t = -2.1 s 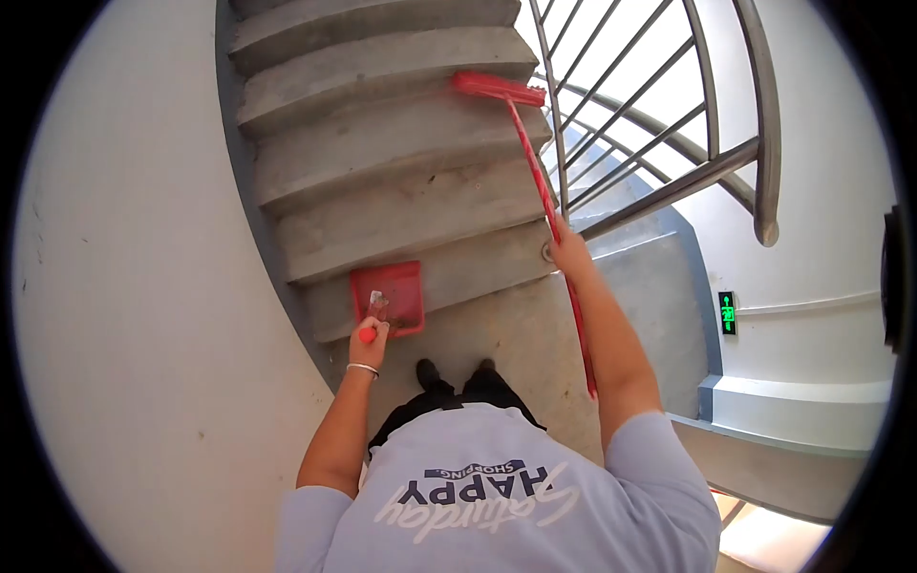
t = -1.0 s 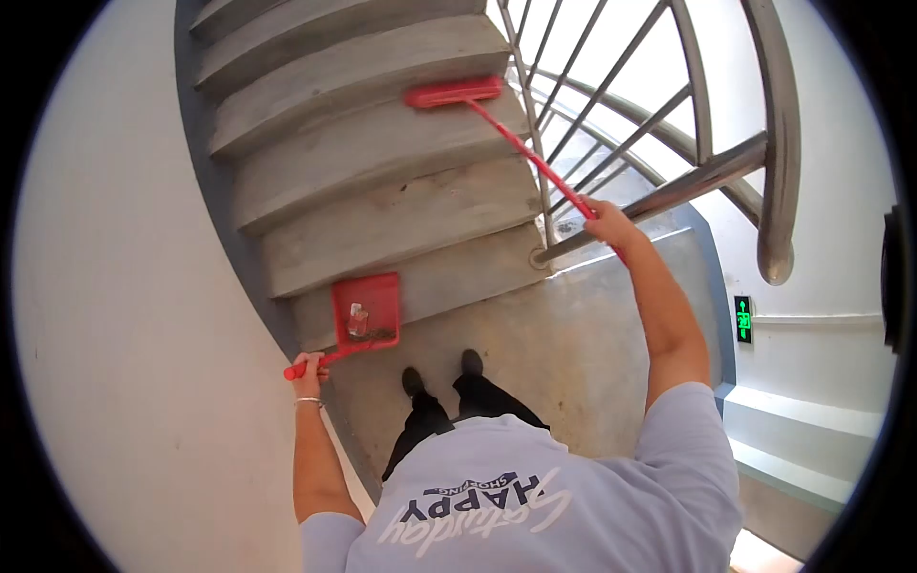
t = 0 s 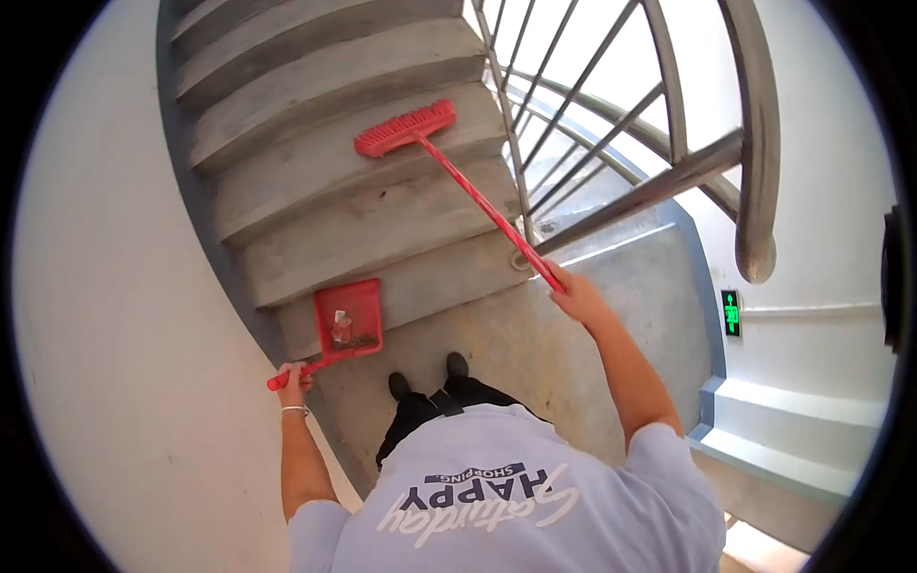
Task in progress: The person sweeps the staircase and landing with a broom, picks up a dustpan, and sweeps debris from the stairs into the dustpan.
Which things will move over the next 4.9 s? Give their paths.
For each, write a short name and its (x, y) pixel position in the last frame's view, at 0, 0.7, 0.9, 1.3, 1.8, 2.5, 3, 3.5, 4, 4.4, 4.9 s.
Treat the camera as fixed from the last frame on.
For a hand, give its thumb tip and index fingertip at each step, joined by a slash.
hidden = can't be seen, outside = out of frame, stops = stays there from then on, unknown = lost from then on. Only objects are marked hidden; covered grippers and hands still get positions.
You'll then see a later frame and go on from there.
red broom: (471, 192) (323, 251) (266, 258) (323, 249) (435, 219) (421, 260) (417, 253) (332, 296) (294, 271) (291, 250) (269, 247)
red long-handled dustpan: (347, 321) (308, 342) (305, 344) (297, 343) (302, 344) (311, 340) (312, 338) (309, 340) (308, 331) (299, 329) (295, 331)
right hand: (558, 296)/(551, 260) (422, 353)/(418, 320) (337, 312)/(332, 287) (412, 314)/(402, 289) (494, 329)/(497, 304) (460, 371)/(466, 344) (449, 354)/(456, 327) (453, 393)/(459, 377) (350, 246)/(354, 234) (352, 223)/(349, 216) (324, 212)/(308, 210)

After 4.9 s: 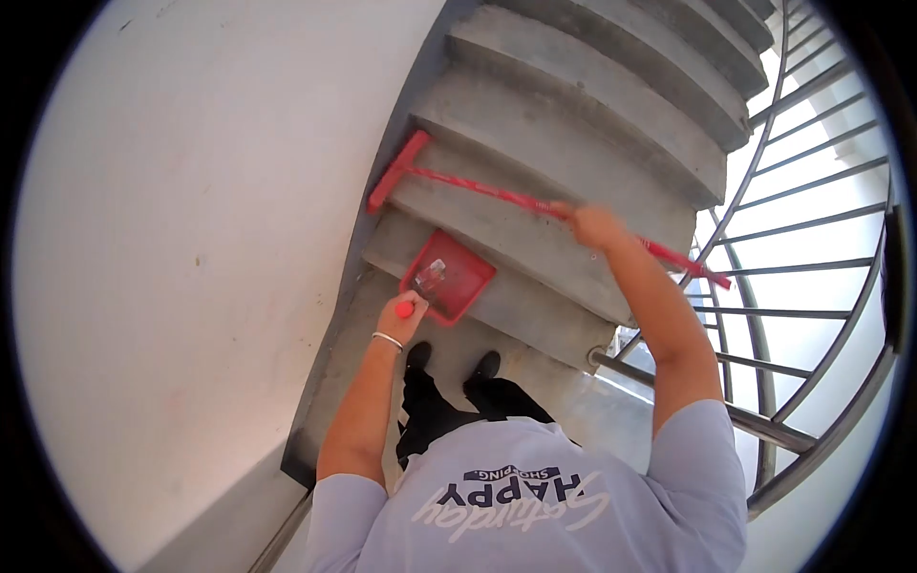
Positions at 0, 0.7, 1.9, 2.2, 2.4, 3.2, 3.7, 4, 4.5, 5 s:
red broom: (496, 192) (520, 224) (595, 366) (586, 376) (605, 360) (594, 363) (621, 360) (656, 370) (650, 370) (646, 382)
red long-handled dustpan: (446, 278) (440, 280) (460, 299) (459, 301) (456, 299) (463, 301) (476, 306) stops
right hand: (574, 226)/(559, 206) (595, 268)/(584, 248) (555, 418)/(574, 408) (537, 456)/(563, 441) (553, 437)/(579, 427) (552, 419)/(577, 406) (591, 446)/(607, 430) (646, 442)/(656, 427) (627, 457)/(639, 442) (614, 472)/(628, 456)

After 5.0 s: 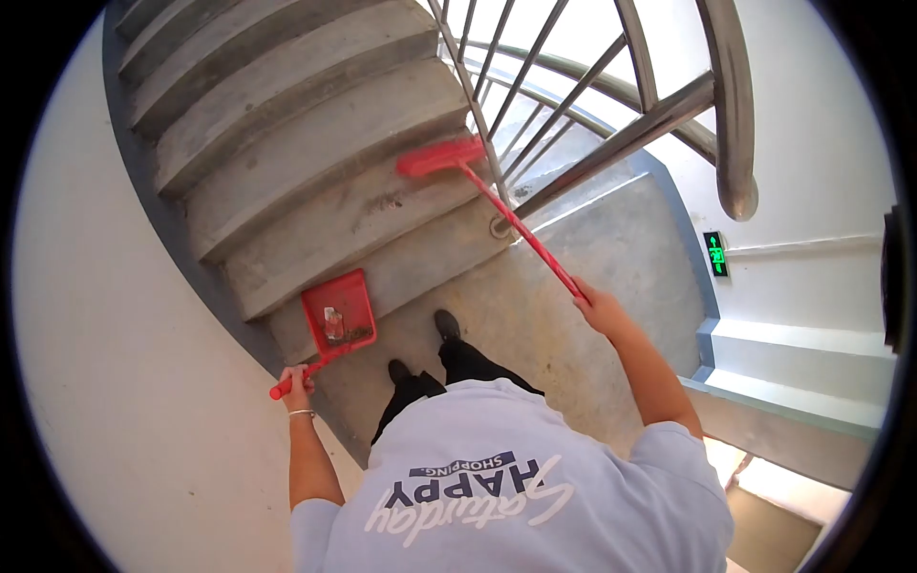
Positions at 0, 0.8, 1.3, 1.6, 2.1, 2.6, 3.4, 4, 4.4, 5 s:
red broom: (509, 215) (448, 292) (412, 305) (469, 288) (428, 277) (457, 290) (376, 277) (458, 306) (500, 260) (482, 277)
red long-handled dustpan: (338, 317) (332, 331) (324, 338) (322, 340) (334, 343) (393, 302) (408, 286) (402, 298) (411, 298) (419, 297)
left hand: (295, 366)/(302, 371) (304, 363)/(307, 371) (307, 363)/(309, 371) (307, 364)/(309, 371) (330, 368)/(331, 373) (396, 316)/(398, 326) (401, 303)/(403, 312) stops
right hand: (576, 302)/(574, 277) (483, 377)/(488, 353) (461, 385)/(463, 359) (479, 345)/(488, 320) (471, 352)/(475, 324) (523, 360)/(517, 335) (447, 304)/(432, 285) (540, 356)/(528, 332) (552, 323)/(547, 297) (545, 332)/(536, 307)

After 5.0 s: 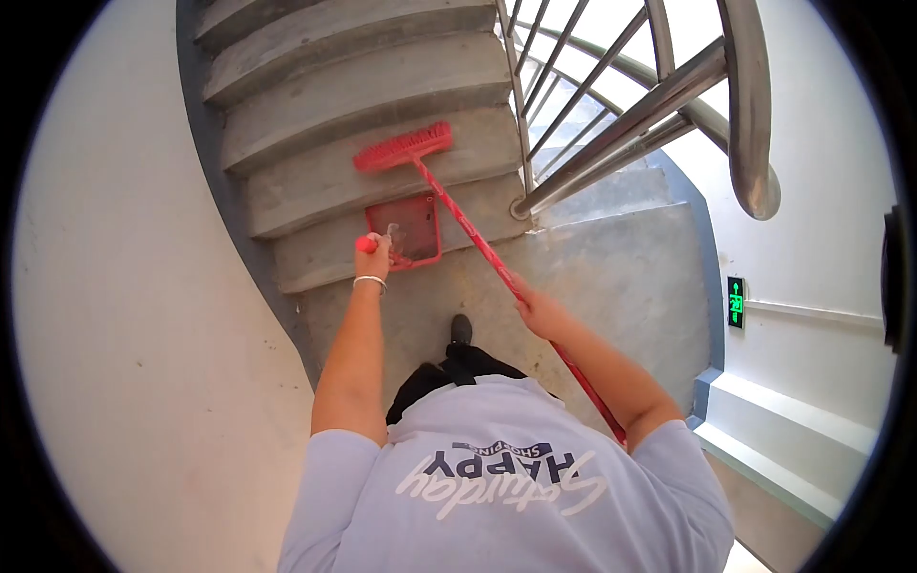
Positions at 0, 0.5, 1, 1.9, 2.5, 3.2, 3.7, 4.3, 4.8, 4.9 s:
red broom: (468, 228) (423, 232) (382, 193) (486, 209) (426, 253) (481, 323) (475, 315) (352, 295) (334, 240) (341, 247)
red long-handled dustpan: (403, 235) (384, 246) (361, 245) (360, 244) (355, 258) (316, 311) (292, 318) (318, 377) (336, 365) (338, 360)
left hand: (387, 235)/(387, 246) (362, 251)/(362, 261) (340, 262)/(339, 271) (348, 254)/(346, 263) (352, 259)/(348, 269) (292, 387)/(294, 390) (293, 401)/(294, 404) (315, 449)/(315, 449) (343, 444)/(343, 445) (342, 440)/(343, 441)
right hand: (520, 303)/(518, 274) (497, 300)/(486, 271) (450, 249)/(443, 230) (502, 275)/(508, 251) (460, 340)/(465, 311) (497, 402)/(506, 379) (514, 403)/(520, 382) (418, 302)/(402, 288) (373, 226)/(366, 226) (386, 238)/(379, 235)

